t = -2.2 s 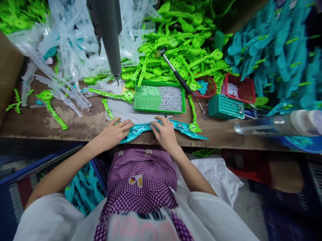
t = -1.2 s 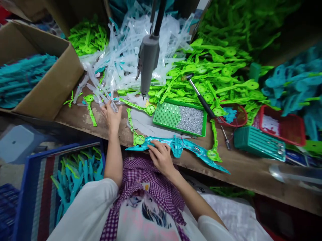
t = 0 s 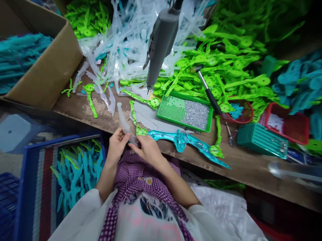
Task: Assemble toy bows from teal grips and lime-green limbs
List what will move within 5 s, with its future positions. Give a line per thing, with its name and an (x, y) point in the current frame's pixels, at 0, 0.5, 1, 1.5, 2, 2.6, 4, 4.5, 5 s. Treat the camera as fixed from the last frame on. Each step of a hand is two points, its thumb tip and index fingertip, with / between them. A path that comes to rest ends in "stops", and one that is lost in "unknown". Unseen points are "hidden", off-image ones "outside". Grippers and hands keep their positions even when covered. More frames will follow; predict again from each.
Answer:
lime-green limb half: (135, 121) (135, 121) (137, 122) (137, 123) (137, 122) (137, 121) (131, 108) (131, 108) hidden
translucent plastic blade: (124, 123) (131, 118) (132, 119) (133, 119) (134, 119) (134, 120) hidden (130, 123) (130, 123)
lime-green limb cover: (91, 99) (91, 99) (91, 99) (91, 99) (91, 99) (91, 99) (73, 99) (120, 137) (139, 124)
left hand: (128, 133)/(127, 128) (133, 119)/(129, 112) (134, 122)/(129, 115) (136, 123)/(130, 115) (134, 121)/(131, 110) (134, 121)/(134, 111) (78, 121)/(76, 119) (101, 109)/(102, 110) (134, 115)/(136, 108)
right hand: (130, 144)/(134, 143) (151, 133)/(149, 128) (148, 134)/(146, 130) (148, 134)/(146, 130) (148, 134)/(147, 130) (143, 132)/(143, 125) (116, 126)/(110, 116) (137, 148)/(135, 136) (145, 132)/(146, 129)

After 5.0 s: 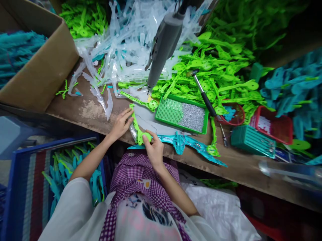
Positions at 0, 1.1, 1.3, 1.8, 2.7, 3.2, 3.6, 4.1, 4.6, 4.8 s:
lime-green limb cover: (137, 127) (135, 127) (135, 128) (135, 127) (136, 125) (137, 125) (138, 126) (138, 127) (137, 125) (142, 132)
grey electric screwdriver: (164, 48) (164, 48) (164, 48) (164, 48) (164, 48) (194, 69) (195, 77) (207, 74) (214, 70) (203, 74)
left hand: (133, 118)/(135, 111) (133, 116)/(134, 111) (133, 115)/(134, 110) (133, 116)/(134, 111) (135, 116)/(134, 110) (134, 117)/(134, 110) (135, 117)/(135, 110) (135, 117)/(135, 110) (137, 117)/(135, 109) (149, 119)/(147, 112)
right hand: (144, 135)/(145, 131) (138, 144)/(138, 132) (138, 143)/(138, 132) (140, 145)/(135, 137) (169, 86)/(184, 64) (183, 71)/(173, 77) (187, 76)/(176, 82) (197, 74)/(182, 77) (201, 75)/(178, 77) (191, 82)/(165, 83)

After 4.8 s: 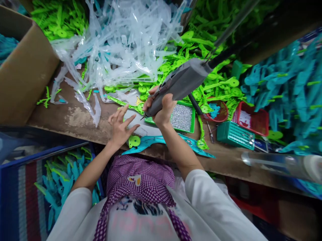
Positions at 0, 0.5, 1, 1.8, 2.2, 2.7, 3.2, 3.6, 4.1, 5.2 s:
lime-green limb cover: (131, 139) (131, 139) (128, 134) (127, 133) (127, 132) (127, 132) (125, 129) (128, 132) (129, 135) (126, 130)
grey electric screwdriver: (179, 85) (168, 92) (126, 82) (116, 80) (178, 77) (175, 77) (166, 97) (140, 105) (129, 107) (177, 79)
left hand: (137, 124)/(135, 117) (138, 124)/(136, 123) (125, 123)/(126, 117) (125, 123)/(126, 117) (125, 123)/(126, 117) (126, 123)/(126, 117) (128, 133)/(112, 119) (130, 132)/(118, 120) (130, 132)/(123, 121) (131, 132)/(119, 120)
right hand: (168, 94)/(147, 91) (155, 105)/(140, 102) (111, 87)/(113, 95) (107, 84)/(109, 93) (168, 77)/(158, 80) (168, 77)/(156, 80) (159, 109)/(141, 102) (125, 117)/(120, 113) (113, 121)/(118, 122) (169, 83)/(159, 86)

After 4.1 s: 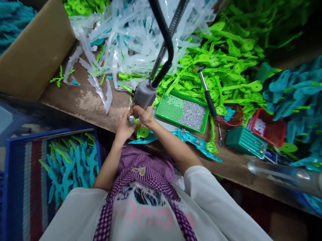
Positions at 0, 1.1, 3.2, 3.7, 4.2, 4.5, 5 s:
teal bow grip: (181, 136) (181, 136) (181, 136) (171, 134) (167, 133) (166, 133) (161, 128)
translucent plastic blade: (131, 118) (131, 118) hidden hidden hidden hidden (115, 102)
lime-green limb cover: (138, 126) (135, 120) (138, 126) (123, 110) (124, 110) (122, 109) (121, 103)
grey electric screwdriver: (144, 96) (198, 73) (166, 114) (152, 31) stops
left hand: (139, 122)/(133, 110) (140, 123)/(129, 109) (142, 125)/(143, 125) (131, 120)/(131, 120) (132, 119)/(131, 120) (129, 117)/(128, 118) (135, 127)/(137, 121)
right hand: (129, 106)/(132, 110) (193, 74)/(179, 78) (144, 123)/(142, 123) (146, 127)/(144, 121) (137, 127)/(135, 127) (133, 126)/(132, 126) (185, 142)/(182, 139)

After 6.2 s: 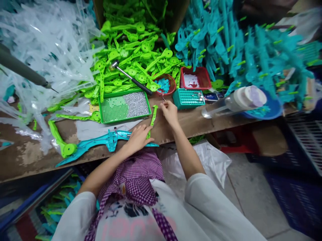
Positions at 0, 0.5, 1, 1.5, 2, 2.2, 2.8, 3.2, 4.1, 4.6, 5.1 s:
left hand: (153, 140)/(153, 126) (155, 119)/(154, 124) (159, 122)/(159, 123) (159, 125)/(158, 126) (149, 112)/(152, 108) (152, 118)/(156, 111) (152, 120)/(155, 113) (153, 121)/(155, 114) (152, 121)/(155, 116) (160, 117)/(157, 117) (149, 123)/(151, 123)
right hand: (162, 104)/(162, 106) (158, 128)/(157, 125) (160, 122)/(159, 124) (161, 123)/(160, 124) (155, 112)/(157, 115) (155, 113)/(157, 116) (157, 113)/(157, 117) (157, 113)/(158, 117) (155, 115)/(157, 111) stops

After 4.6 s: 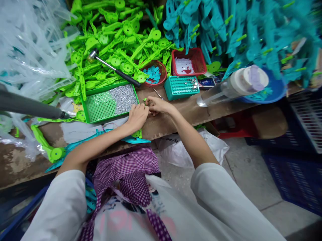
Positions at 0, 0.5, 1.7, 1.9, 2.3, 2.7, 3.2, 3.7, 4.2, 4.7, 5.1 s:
left hand: (149, 111)/(147, 111) (139, 119)/(141, 118) (137, 125)/(140, 122) (137, 123)/(137, 125) (142, 126)/(140, 124) (137, 121)/(138, 122) (140, 124)/(140, 122) (139, 123)/(139, 124) (141, 122)/(138, 125) (142, 123)/(140, 121) (141, 123)/(141, 121)
right hand: (146, 110)/(147, 105) (144, 111)/(147, 105) (145, 112)/(147, 108) (144, 111)/(146, 108) (144, 112)/(146, 108) (144, 111)/(146, 108) (145, 111)/(145, 108) (145, 111)/(145, 108) (145, 111)/(145, 108) (145, 111)/(145, 109) (140, 122)/(142, 120)

